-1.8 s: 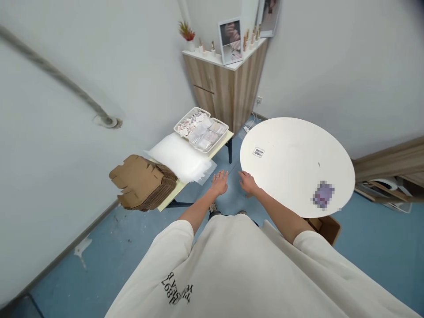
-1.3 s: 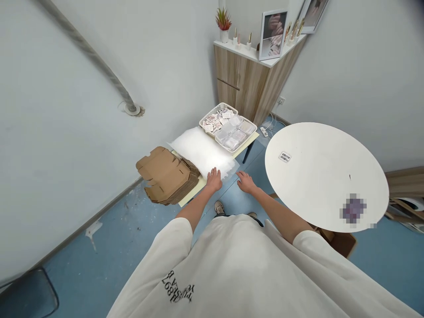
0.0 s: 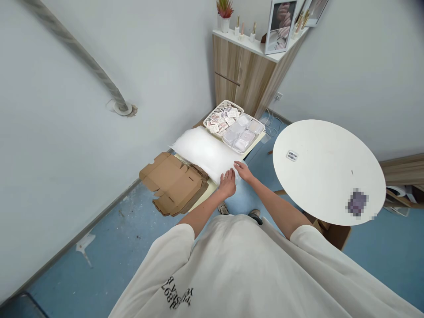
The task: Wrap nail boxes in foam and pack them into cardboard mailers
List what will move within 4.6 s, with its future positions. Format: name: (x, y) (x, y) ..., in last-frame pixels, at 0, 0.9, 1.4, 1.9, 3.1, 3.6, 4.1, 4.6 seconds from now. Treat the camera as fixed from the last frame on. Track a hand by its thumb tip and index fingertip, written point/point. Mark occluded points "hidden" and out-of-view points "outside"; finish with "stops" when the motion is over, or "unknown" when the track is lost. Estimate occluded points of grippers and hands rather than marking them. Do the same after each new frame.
white foam sheet: (208, 154) (273, 169) (297, 178) (300, 182) (304, 177) (311, 177) stops
left hand: (234, 185)/(236, 171) (279, 186)/(281, 178) (298, 188)/(299, 180) (302, 191)/(298, 182) (300, 178)/(307, 174) (311, 173)/(315, 171) (311, 175)/(314, 173) (292, 157)/(296, 154)
right hand: (236, 164)/(234, 161) (305, 179)/(303, 172) (329, 184)/(324, 177) (327, 187)/(322, 181) (315, 184)/(316, 179) (325, 184)/(321, 178) (324, 183)/(321, 177) (322, 182)/(320, 178)

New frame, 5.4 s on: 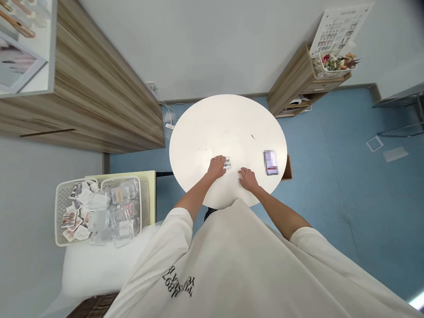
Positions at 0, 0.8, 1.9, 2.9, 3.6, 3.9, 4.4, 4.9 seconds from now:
white foam sheet: (229, 171) (232, 173) (231, 162) (235, 164) (229, 175) (229, 174) (227, 168) (227, 163)
left hand: (224, 169)/(226, 161) (233, 169)/(231, 160) (224, 160)/(226, 158) (226, 169)/(233, 161) (226, 183)/(229, 177) (227, 181)/(228, 176) (225, 171)/(226, 171) (223, 164)/(223, 161)
right hand: (242, 179)/(238, 172) (242, 174)/(239, 173) (240, 159)/(239, 161) (243, 164)/(241, 158) (235, 181)/(230, 180) (234, 180)/(230, 177) (232, 171)/(229, 170) (230, 162)/(228, 159)

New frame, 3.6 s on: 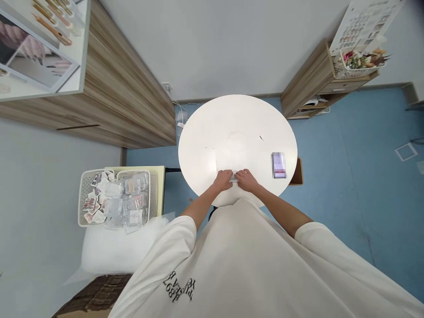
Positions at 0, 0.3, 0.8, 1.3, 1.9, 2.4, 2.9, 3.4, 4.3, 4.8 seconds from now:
white foam sheet: (234, 175) (234, 175) (233, 168) (233, 163) (238, 164) (237, 168) (236, 163) (228, 159) (223, 161) (228, 158)
left hand: (230, 183)/(233, 177) (231, 181)/(233, 176) (230, 171)/(231, 171) (229, 163)/(229, 161) (230, 171)/(233, 161) (231, 174)/(237, 166) (232, 174)/(234, 162) (230, 173)/(232, 161) (220, 170)/(219, 168) (229, 170)/(227, 168)
right hand: (240, 182)/(235, 180) (238, 181)/(235, 177) (237, 171)/(234, 170) (235, 162)/(234, 160) (247, 167)/(249, 164) (243, 170)/(247, 169) (242, 171)/(245, 167) (235, 172)/(233, 168) stops

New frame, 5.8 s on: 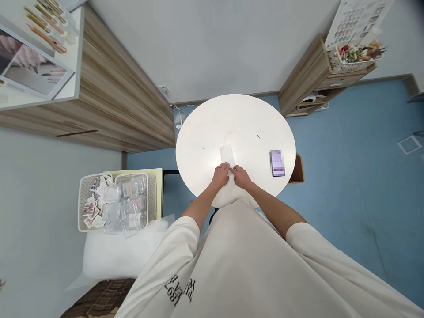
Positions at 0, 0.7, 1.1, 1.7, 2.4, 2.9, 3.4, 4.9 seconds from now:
white foam sheet: (227, 157) (228, 165) (228, 162) (227, 161) (226, 165) (201, 164) (192, 162) (193, 164)
left hand: (226, 176)/(230, 165) (229, 182)/(231, 173) (227, 170)/(228, 168) (225, 179)/(228, 167) (223, 181)/(229, 169) (199, 181)/(203, 167) (190, 179)/(193, 166) (189, 253)/(182, 241)
right hand: (237, 177)/(229, 169) (236, 181)/(230, 176) (232, 171)/(230, 169) (231, 162)/(233, 161) (231, 174)/(230, 164) (210, 175)/(205, 164) (200, 175)/(196, 164) (202, 236)/(197, 228)

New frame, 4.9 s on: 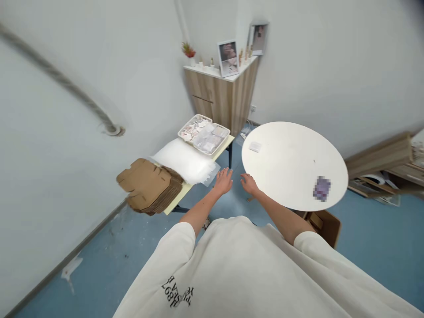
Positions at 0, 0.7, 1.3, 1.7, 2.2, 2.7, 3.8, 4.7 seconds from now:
brown cardboard mailer: (143, 183) (154, 177) (153, 178) (149, 176) (156, 160) (219, 142) (282, 162) (279, 163)
left hand: (231, 180)/(232, 171) (159, 199)/(153, 194) (149, 202)/(154, 195) (140, 201)/(143, 189) (145, 186)/(142, 173) (208, 165)/(210, 155) (273, 171)/(276, 165) (269, 167)/(273, 164)
right hand: (242, 180)/(240, 176) (164, 190)/(159, 186) (161, 189)/(161, 188) (157, 182)/(151, 179) (162, 168)/(153, 161) (227, 161)/(223, 148) (288, 177)/(289, 169) (282, 175)/(284, 171)

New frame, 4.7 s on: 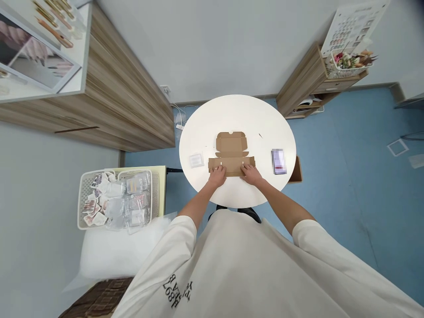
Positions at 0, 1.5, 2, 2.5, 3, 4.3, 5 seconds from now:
left hand: (225, 177)/(226, 169) (232, 171)/(234, 159) (230, 172)/(233, 164) (230, 173)/(232, 165) (213, 172)/(211, 161) (223, 172)/(222, 160) (227, 172)/(226, 169)
right hand: (241, 177)/(241, 168) (248, 148)/(244, 149) (247, 154)/(246, 153) (237, 171)/(239, 156) stops

